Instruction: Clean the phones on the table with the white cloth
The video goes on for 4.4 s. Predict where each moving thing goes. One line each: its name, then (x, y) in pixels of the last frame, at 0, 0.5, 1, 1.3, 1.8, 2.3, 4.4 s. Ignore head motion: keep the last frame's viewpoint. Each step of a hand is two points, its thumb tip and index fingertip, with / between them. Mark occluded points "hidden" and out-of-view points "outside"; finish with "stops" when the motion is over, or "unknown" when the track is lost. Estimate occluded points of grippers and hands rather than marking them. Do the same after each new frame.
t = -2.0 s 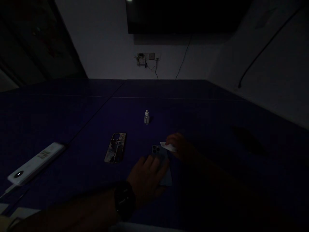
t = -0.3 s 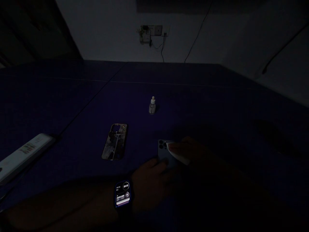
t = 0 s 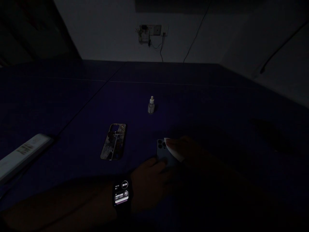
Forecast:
white cloth: (174, 151) (178, 155) (177, 149) (181, 152) (175, 151) (182, 152) (172, 150)
right hand: (183, 155)/(165, 145) (182, 154)/(166, 149) (183, 153)/(167, 145) (186, 155)/(168, 147) (184, 154)/(167, 145) (186, 154)/(170, 145) (175, 150)/(163, 145)

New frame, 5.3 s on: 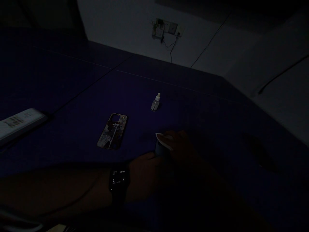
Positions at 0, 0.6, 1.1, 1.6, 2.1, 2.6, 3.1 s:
white cloth: (164, 142) (166, 143) (170, 141) (174, 146) (175, 153) (172, 152) (176, 160)
right hand: (166, 147)/(156, 138) (169, 147)/(158, 139) (173, 143)/(162, 139) (178, 152)/(166, 140) (179, 157)/(166, 146) (178, 161)/(165, 148) (180, 163)/(165, 153)

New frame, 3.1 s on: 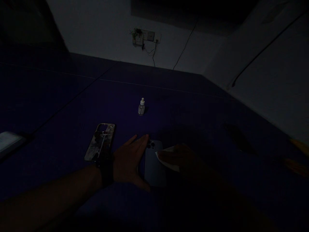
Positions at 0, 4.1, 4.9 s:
white cloth: (167, 160) (175, 174) (158, 185)
right hand: (171, 163)/(156, 155) (181, 181)/(164, 168) (171, 196)/(148, 178)

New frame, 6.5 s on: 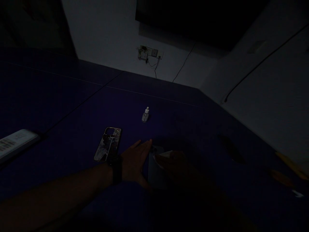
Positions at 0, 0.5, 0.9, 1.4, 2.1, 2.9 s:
white cloth: (162, 160) (156, 150) (154, 149) stops
right hand: (165, 170)/(153, 159) (159, 157)/(149, 150) (158, 157)/(150, 151) (159, 156)/(150, 149) (156, 153)/(148, 149) (157, 156)/(147, 149)

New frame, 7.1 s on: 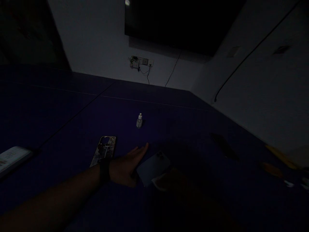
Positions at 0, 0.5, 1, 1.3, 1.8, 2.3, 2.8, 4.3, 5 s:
white cloth: (159, 182) (177, 161) (167, 161) (164, 163) (165, 166) (167, 173) (170, 171) (167, 168) (174, 166)
left hand: (137, 186)/(149, 145) (146, 178)/(151, 154) (151, 180)/(152, 158) (149, 179)/(152, 158) (149, 178)/(152, 158) (149, 178)/(152, 158) (149, 178)/(152, 158) (152, 182)/(149, 158) (152, 182)/(150, 158)
right hand: (170, 187)/(156, 181) (176, 163)/(169, 158) (166, 161)/(161, 162) (167, 167)/(161, 167) (173, 173)/(161, 171) (170, 177)/(163, 173) (175, 177)/(165, 175) (170, 170)/(160, 168) (179, 169)/(167, 165)

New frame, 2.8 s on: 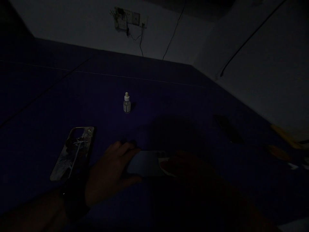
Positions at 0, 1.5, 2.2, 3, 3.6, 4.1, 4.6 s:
white cloth: (165, 166) (161, 163) (171, 160) (172, 160) (162, 161) (161, 163) (166, 151)
right hand: (172, 174)/(158, 172) (166, 165)/(153, 163) (177, 163)/(162, 159) (177, 163)/(163, 161) (166, 163)/(155, 162) (166, 164)/(156, 163) (165, 153)/(156, 152)

